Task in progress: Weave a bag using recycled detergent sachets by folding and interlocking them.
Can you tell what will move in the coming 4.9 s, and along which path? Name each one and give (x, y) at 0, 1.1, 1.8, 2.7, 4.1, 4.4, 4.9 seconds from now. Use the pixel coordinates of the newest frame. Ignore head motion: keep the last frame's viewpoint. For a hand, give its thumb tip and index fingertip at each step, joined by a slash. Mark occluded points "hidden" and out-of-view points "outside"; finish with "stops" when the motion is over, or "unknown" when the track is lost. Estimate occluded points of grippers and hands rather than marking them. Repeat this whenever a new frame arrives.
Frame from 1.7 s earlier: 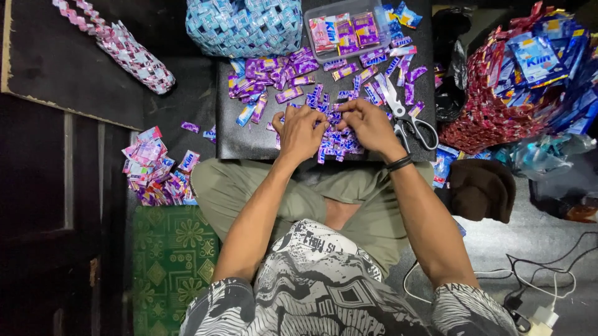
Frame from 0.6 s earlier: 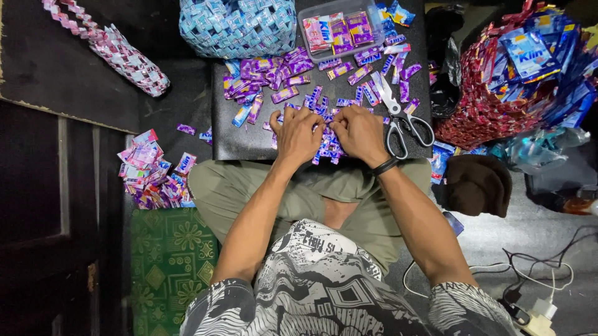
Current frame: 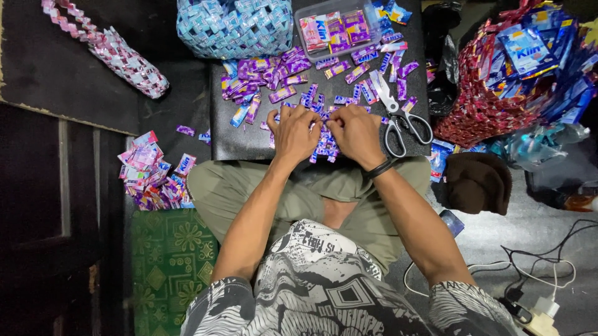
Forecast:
left hand: (320, 125)/(316, 125) (322, 125)/(319, 125) (323, 122)/(319, 123) (323, 124)/(320, 124) (326, 123)/(327, 118) stops
right hand: (331, 125)/(333, 120) (373, 108)/(364, 91) (326, 123)/(334, 118) (332, 115)/(335, 119) (336, 113)/(333, 115) (339, 114)/(333, 116) (338, 107)/(334, 109)

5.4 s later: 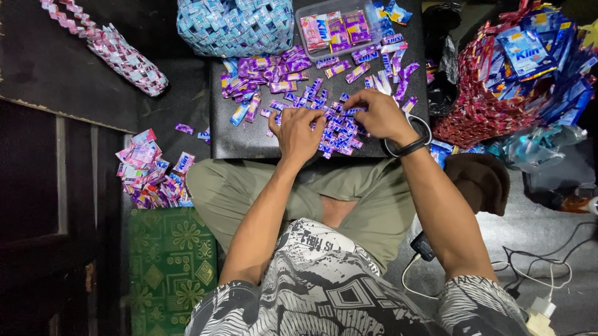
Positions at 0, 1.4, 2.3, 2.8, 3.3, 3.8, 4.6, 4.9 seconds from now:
folded purple sachet strip: (347, 98) (347, 98) (347, 98) (352, 104) (360, 98) (360, 93) (333, 101) (341, 98)
left hand: (323, 119)/(324, 115) (322, 125)/(324, 113) (321, 123)/(325, 115) (319, 126)/(323, 113) (321, 128)/(325, 115) (292, 118)/(296, 105) (327, 107)/(325, 101) (329, 104)/(326, 95)
right hand: (355, 116)/(347, 106) (345, 118)/(337, 110) (345, 122)/(334, 114) (347, 110)/(343, 102) (353, 102)/(350, 90) (355, 97)/(354, 87) (339, 105)/(329, 96) (337, 102)/(332, 89)

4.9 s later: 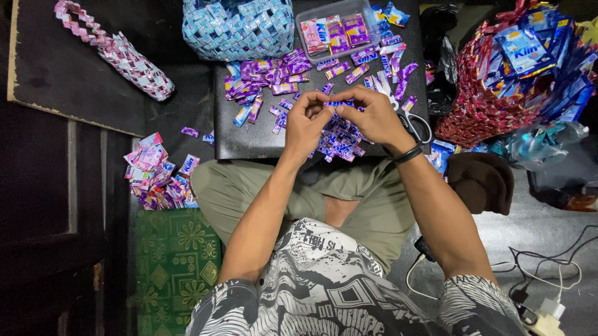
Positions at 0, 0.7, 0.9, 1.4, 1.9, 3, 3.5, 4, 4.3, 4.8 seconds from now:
left hand: (329, 110)/(327, 102) (333, 110)/(334, 107) (336, 111)/(335, 109) (329, 105)/(330, 107) (341, 122)/(336, 106) (328, 98)/(329, 101) (337, 116)/(336, 109) (340, 113)/(337, 110) (336, 111)/(332, 106) (337, 111)/(335, 105)
right hand: (337, 108)/(332, 96) (336, 103)/(338, 89) (334, 102)/(333, 90) (334, 118)/(338, 103) (339, 103)/(345, 100) (340, 114)/(336, 109) (342, 120)/(345, 107) (344, 117)/(343, 109) (345, 114)/(348, 106) (342, 111)/(346, 106)

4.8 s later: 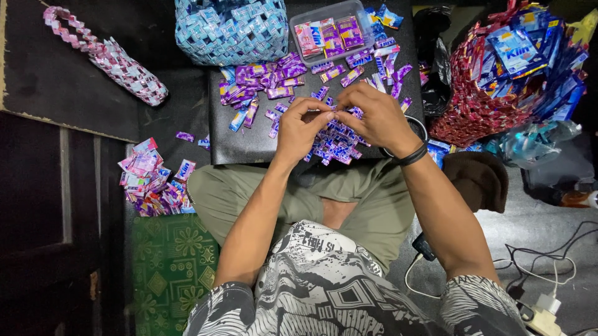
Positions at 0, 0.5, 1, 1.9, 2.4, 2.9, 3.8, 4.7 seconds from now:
folded purple sachet strip: (335, 109) (335, 112) (329, 112) (325, 114) (330, 112) (346, 116) (357, 113) (356, 109)
left hand: (331, 114)/(329, 108) (330, 115)/(330, 106) (324, 114)/(325, 105) (316, 127)/(318, 120) (323, 134)/(318, 116) (325, 138)/(323, 133) (333, 140)/(328, 126) (327, 132)/(327, 130)
right hand: (336, 113)/(340, 109) (337, 118)/(337, 112) (331, 121)/(334, 117) (329, 115)/(330, 114) (334, 109)/(333, 108) (356, 114)/(354, 111) (367, 115)/(366, 112) (364, 123)/(364, 120)

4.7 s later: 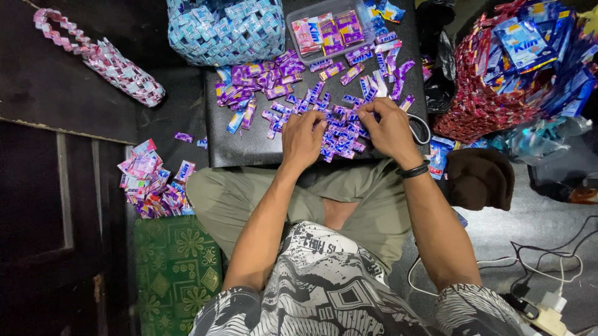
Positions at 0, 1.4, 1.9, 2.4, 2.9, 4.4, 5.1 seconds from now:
right hand: (361, 114)/(360, 111) (326, 110)/(331, 110) (328, 112)/(330, 113) (337, 110)/(332, 113) (329, 107)/(329, 106) (335, 99)/(337, 90) (357, 117)/(368, 100)

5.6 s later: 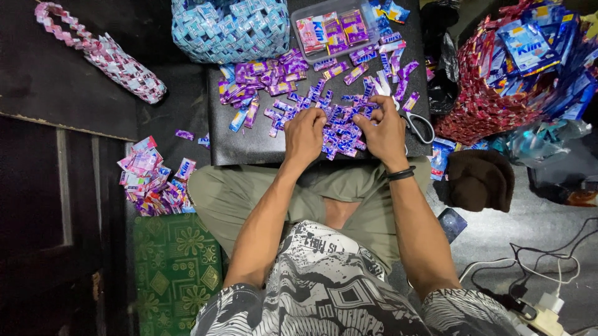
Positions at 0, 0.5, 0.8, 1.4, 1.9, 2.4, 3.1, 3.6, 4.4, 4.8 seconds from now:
left hand: (324, 120)/(324, 120) (324, 120)/(323, 120) (325, 120)/(325, 120) (327, 117)/(328, 117) (326, 117)/(327, 117) (324, 115)/(325, 115) (328, 117)/(324, 114) (329, 122)/(325, 117) (336, 126)/(335, 119) (338, 131)/(334, 128)
right hand: (358, 119)/(372, 102) (358, 120)/(371, 103) (369, 112)/(389, 88) (334, 122)/(344, 120) (336, 116)/(334, 112) (339, 119)/(338, 116) (337, 122)/(338, 116) (338, 122)/(340, 118) (348, 133)/(349, 129) (347, 133)/(350, 130)

